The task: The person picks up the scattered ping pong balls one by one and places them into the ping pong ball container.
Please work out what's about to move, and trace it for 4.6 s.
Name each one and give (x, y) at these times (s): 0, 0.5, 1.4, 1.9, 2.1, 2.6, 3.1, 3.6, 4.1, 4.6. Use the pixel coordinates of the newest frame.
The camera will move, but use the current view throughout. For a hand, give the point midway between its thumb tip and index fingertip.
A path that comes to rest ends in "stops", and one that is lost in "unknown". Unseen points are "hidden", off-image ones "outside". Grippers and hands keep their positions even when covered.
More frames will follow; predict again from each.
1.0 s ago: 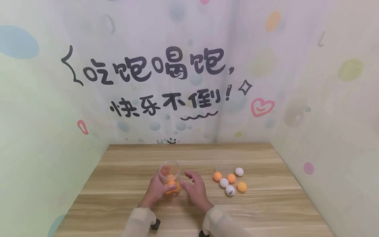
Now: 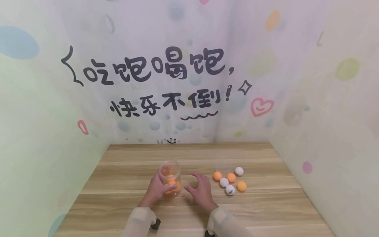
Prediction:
orange ping pong ball: (217, 176) (217, 176) (217, 176) (217, 176) (217, 176) hidden hidden hidden (204, 180) (203, 180)
right hand: (188, 179) (190, 179) (194, 175) (196, 174) (197, 174) (198, 173) (196, 176) (197, 177) (200, 178) (200, 179)

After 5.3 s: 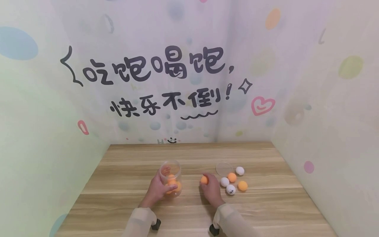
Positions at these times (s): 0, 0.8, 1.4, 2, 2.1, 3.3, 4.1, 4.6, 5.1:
orange ping pong ball: (204, 180) (203, 181) (201, 180) (196, 176) (195, 175) (189, 173) (186, 170) (184, 168) (182, 166)
right hand: (201, 179) (198, 179) (197, 178) (191, 173) (191, 173) (185, 171) (182, 167) (181, 165) (178, 163)

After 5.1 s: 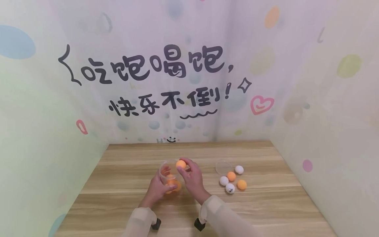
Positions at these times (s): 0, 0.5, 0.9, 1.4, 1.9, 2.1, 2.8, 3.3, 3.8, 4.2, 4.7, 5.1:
orange ping pong ball: (181, 165) (178, 166) (177, 166) (173, 169) (174, 169) (173, 170) (167, 177) stops
right hand: (178, 163) (175, 164) (174, 165) (173, 168) (173, 168) (173, 169) (174, 172) (177, 172) (182, 174) (184, 175) (183, 178) (184, 180)

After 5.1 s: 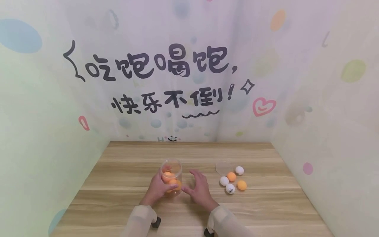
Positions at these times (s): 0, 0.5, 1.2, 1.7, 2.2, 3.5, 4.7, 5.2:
white ping pong ball: (224, 181) (224, 181) (224, 181) (224, 181) (224, 181) (222, 179) (204, 181) (204, 182)
right hand: (185, 179) (188, 179) (191, 179) (194, 179) (199, 178) (202, 179) stops

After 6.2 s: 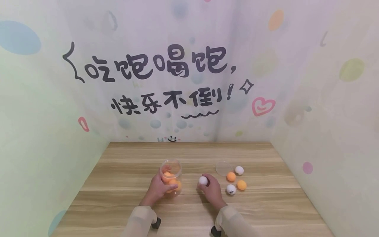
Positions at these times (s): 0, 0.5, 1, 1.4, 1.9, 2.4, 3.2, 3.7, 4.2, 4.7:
white ping pong ball: (203, 181) (202, 180) (202, 179) (200, 179) (197, 179) (194, 179) (192, 176) (188, 177) (186, 177) (185, 176)
right hand: (200, 180) (199, 179) (198, 178) (196, 177) (194, 177) (190, 177) (188, 174) (184, 176) stops

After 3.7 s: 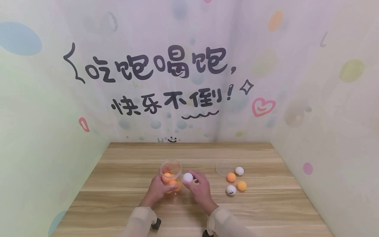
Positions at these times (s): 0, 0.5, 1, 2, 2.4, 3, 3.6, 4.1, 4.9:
white ping pong ball: (188, 178) (186, 177) (185, 176) (183, 170) (181, 169) (180, 167) (179, 165) (176, 167) (176, 167)
right hand: (184, 176) (183, 176) (182, 175) (181, 169) (180, 167) (178, 166) stops

